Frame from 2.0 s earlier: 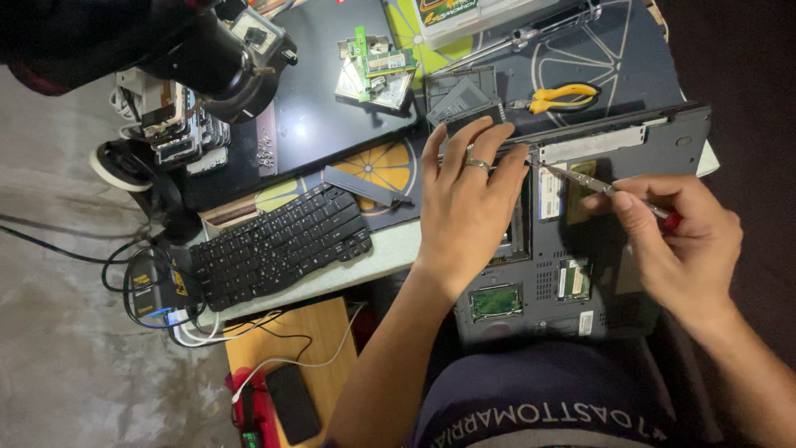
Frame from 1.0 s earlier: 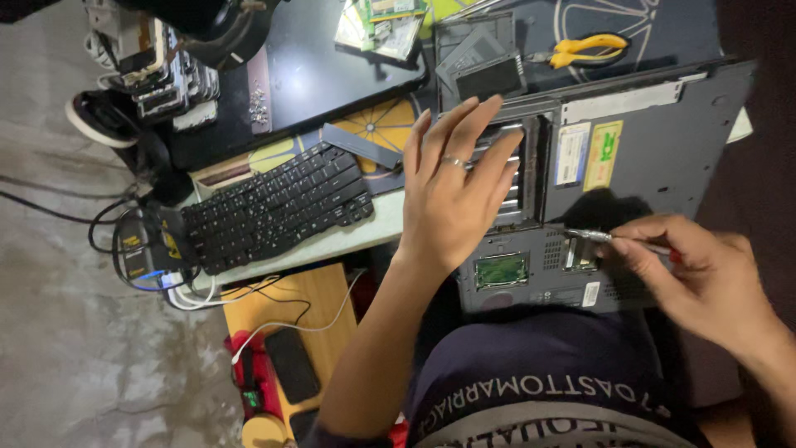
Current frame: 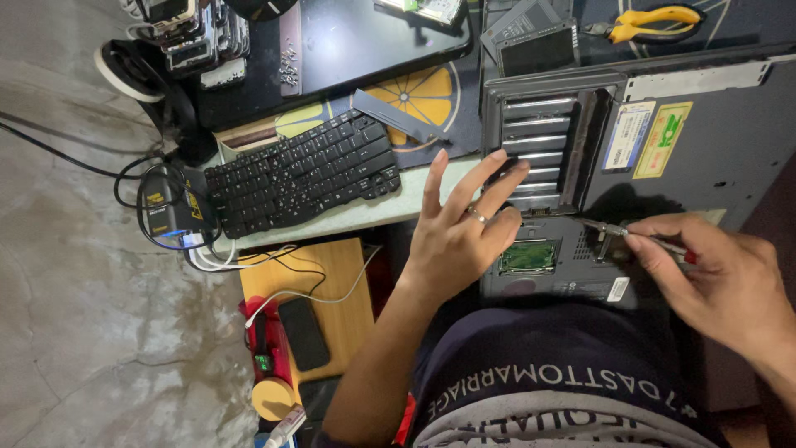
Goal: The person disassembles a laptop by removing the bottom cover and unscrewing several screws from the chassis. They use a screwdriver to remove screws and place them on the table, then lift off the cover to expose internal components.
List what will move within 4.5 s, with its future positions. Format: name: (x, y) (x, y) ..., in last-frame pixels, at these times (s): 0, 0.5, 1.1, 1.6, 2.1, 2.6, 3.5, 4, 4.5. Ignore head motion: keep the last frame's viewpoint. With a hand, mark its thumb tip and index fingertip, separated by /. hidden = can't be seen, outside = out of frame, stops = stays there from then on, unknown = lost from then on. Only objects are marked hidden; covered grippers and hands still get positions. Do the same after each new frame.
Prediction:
silver screwdriver with red cap: (639, 238) (646, 239) (647, 225) (635, 226) (630, 225) (628, 226) (616, 218) (616, 223) (622, 225)
left hand: (516, 217)/(506, 221) (504, 222)/(494, 222) (501, 227)/(503, 221) (276, 84)/(272, 79) (263, 70)/(259, 72) (267, 76)/(265, 79) (250, 88)/(247, 87) (258, 102)/(254, 94) (267, 73)/(263, 70)
right hand: (638, 249)/(641, 230) (642, 244)/(645, 226) (649, 231)/(648, 219) (644, 231)/(649, 225) (641, 233)/(645, 224) (635, 233)/(634, 217) (627, 227)/(626, 210) (621, 235)/(619, 219) (629, 234)/(629, 220)

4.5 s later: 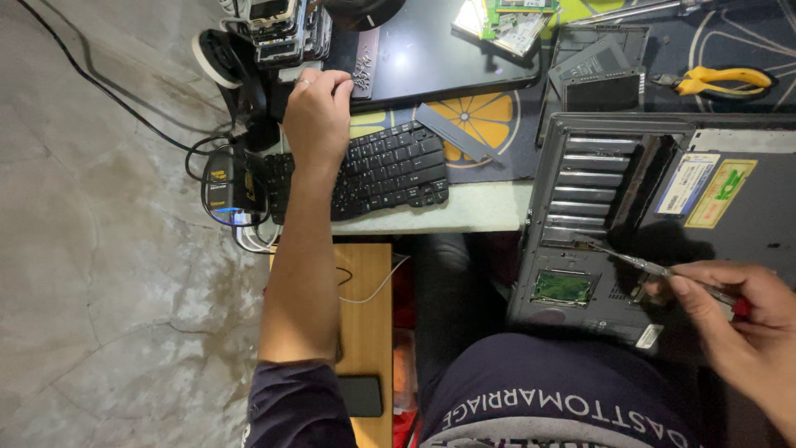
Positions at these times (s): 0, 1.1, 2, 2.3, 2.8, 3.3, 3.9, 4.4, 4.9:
silver screwdriver with red cap: (674, 276) (671, 279) (690, 275) (696, 286) (693, 292) (706, 300) outside outside (792, 310)
tiny screw: hidden hidden (597, 223) (607, 234) (607, 242) (630, 249) outside (756, 274) hidden
left hand: (349, 81)/(345, 78) (364, 85)/(358, 84) (576, 224)/(585, 219) (587, 226)/(596, 223) (593, 233)/(600, 231) (611, 236)/(620, 237) (785, 246)/(792, 254) (733, 267)/(752, 271) (708, 263)/(747, 268)
right hand: (681, 286)/(682, 273) (676, 287)/(678, 269) (702, 289)/(708, 277) (703, 297)/(708, 283) (697, 305)/(704, 291) (698, 314)/(715, 302) outside (787, 338)/outside (782, 326)/outside

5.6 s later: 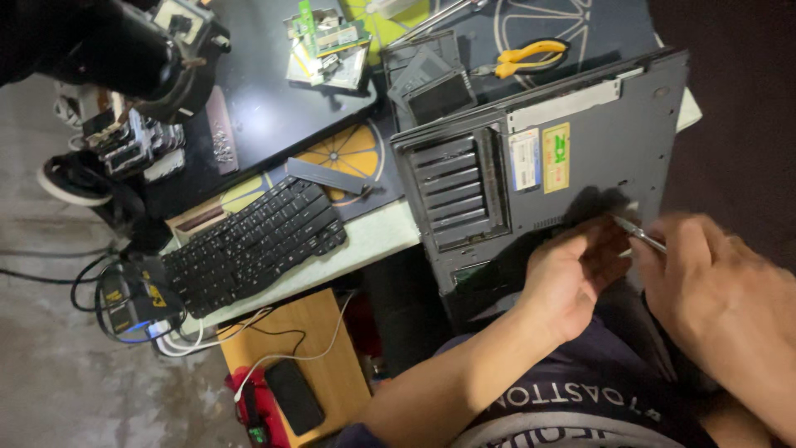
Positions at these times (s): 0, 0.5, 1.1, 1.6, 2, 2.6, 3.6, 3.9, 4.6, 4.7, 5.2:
gray laptop with stickers: (545, 189) (545, 189) (545, 189) (545, 189) (545, 189) (545, 189) (545, 189) (545, 189) (542, 188) (537, 188) (537, 168)
silver screwdriver with red cap: (649, 240) (654, 237) (648, 234) (633, 245) (627, 236) (643, 242) (642, 244) (662, 235) (663, 197) (661, 194) hidden
left hand: (590, 228)/(612, 217) (595, 224)/(614, 217) (592, 228)/(611, 216) (592, 229)/(614, 214) (589, 233)/(607, 216) (590, 236)/(607, 220) (584, 233)/(601, 218) (587, 228)/(600, 213) (435, 257)/(415, 239) (454, 273)/(443, 256) (478, 275)/(474, 250)
right hand: (635, 244)/(676, 255) (642, 245)/(679, 252) (647, 250)/(688, 262) (632, 255)/(667, 256) (640, 251)/(678, 268) (634, 248)/(658, 239) (637, 251)/(651, 245) (661, 243)/(677, 234) (632, 206)/(624, 188) (623, 201)/(617, 187) (661, 117)/(678, 96)

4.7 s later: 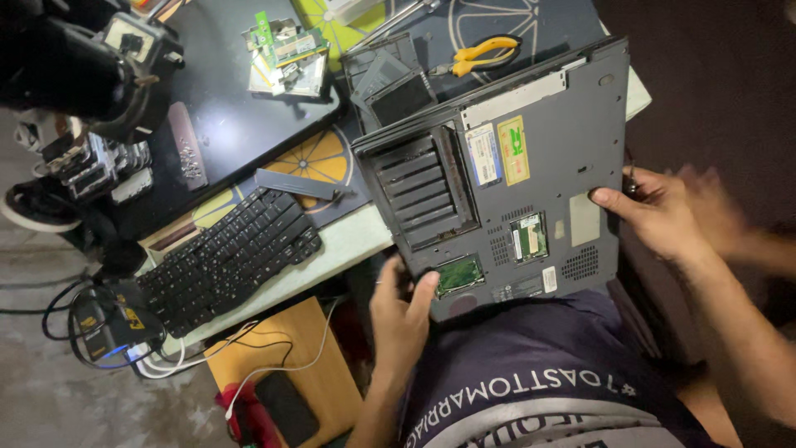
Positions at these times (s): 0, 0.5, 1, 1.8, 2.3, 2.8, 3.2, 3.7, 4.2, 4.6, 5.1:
gray laptop with stickers: (505, 185) (507, 163) (502, 211) (466, 240) (447, 246) (450, 234) stops
silver screwdriver with red cap: (631, 184) hidden hidden (444, 192) (427, 218) (435, 310) (439, 313) (443, 308) (444, 304) (453, 281) (477, 225)
left hand: (432, 275)/(422, 258) (458, 275)/(454, 251) (503, 322)/(509, 304) (368, 313)/(365, 304) (333, 307)/(314, 293) (174, 226)/(171, 225) (151, 183)/(152, 182) (163, 196)/(161, 197) (166, 183)/(161, 190) (168, 186)/(161, 195) (397, 233)/(397, 223)
right hand: (595, 193)/(589, 180) (622, 109)/(637, 87) (498, 163)/(487, 121) (434, 231)/(423, 182) (418, 214)/(398, 177) (411, 285)/(394, 278) (418, 291)/(400, 280) (428, 287)/(404, 277) (435, 286)/(403, 272) (435, 268)/(416, 253) (429, 227)/(415, 205)

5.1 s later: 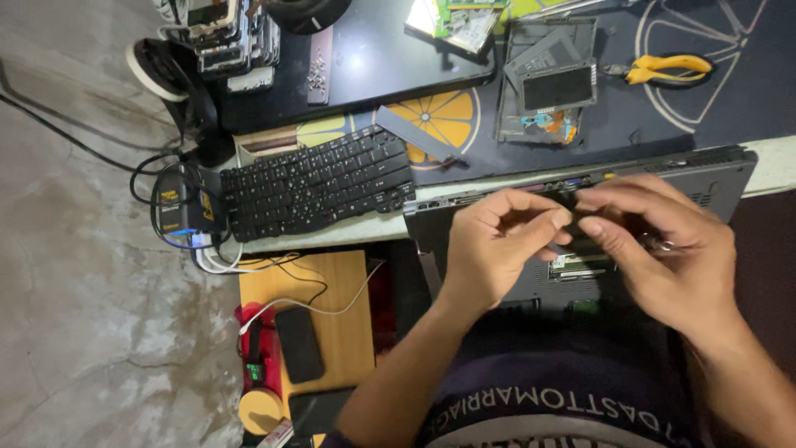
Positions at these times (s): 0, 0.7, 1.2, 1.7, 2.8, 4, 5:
silver screwdriver with red cap: (659, 244) (670, 229) (659, 243) (662, 224) (610, 303) (588, 297) (582, 264)
tiny screw: hidden (585, 206) (571, 214) hidden hidden (543, 269) (562, 248)
left hand: (556, 219)/(557, 209) (566, 215)/(560, 195) (559, 225)/(558, 214) (535, 218)/(537, 200) (530, 272)/(545, 270) (536, 266)/(542, 262) (549, 243)/(561, 245)
right hand: (591, 226)/(590, 197) (596, 209)/(592, 196) (588, 220)/(588, 218) (603, 210)/(597, 208) (550, 279)/(547, 263) (586, 316)/(576, 275) (598, 295)/(596, 265)

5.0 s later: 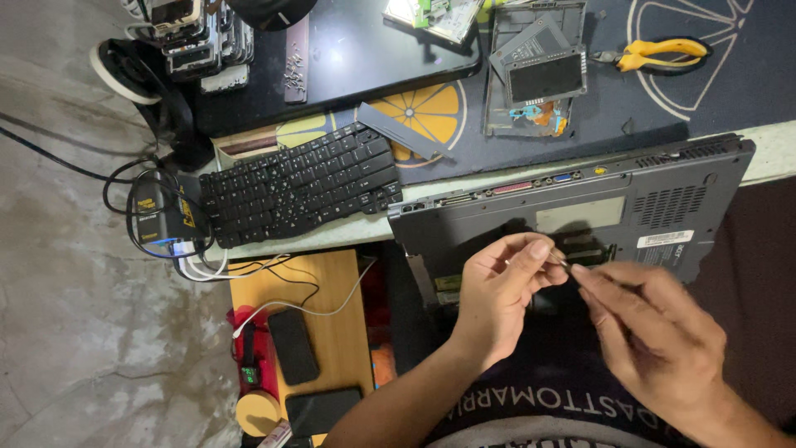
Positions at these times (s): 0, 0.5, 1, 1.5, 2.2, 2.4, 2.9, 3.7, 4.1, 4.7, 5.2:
silver screwdriver with red cap: (572, 268) (583, 261) (551, 238) (544, 240) (544, 237) (553, 242) (549, 245) (554, 245) (546, 242) stops
tiny screw: (551, 251) (533, 213) (522, 205) (523, 204) (525, 204) hidden hidden hidden hidden hidden hidden
left hand: (538, 247)/(551, 248) (526, 225)/(543, 215) (517, 229)/(539, 211) (516, 227)/(538, 209) (516, 230)/(540, 212) (519, 230)/(542, 213) (535, 246)/(557, 232) (555, 272)/(568, 263) (560, 274)/(568, 276) (557, 264)/(554, 279) (552, 270)/(565, 262)
right hand: (589, 299)/(586, 269) (581, 272)/(602, 268) (566, 268)/(571, 261) (554, 297)/(546, 263) (559, 296)/(547, 259) (564, 273)/(556, 248) (572, 281)/(588, 268) (567, 278)/(601, 275) (573, 268)/(593, 274) (572, 274)/(600, 284) (563, 265)/(600, 272)

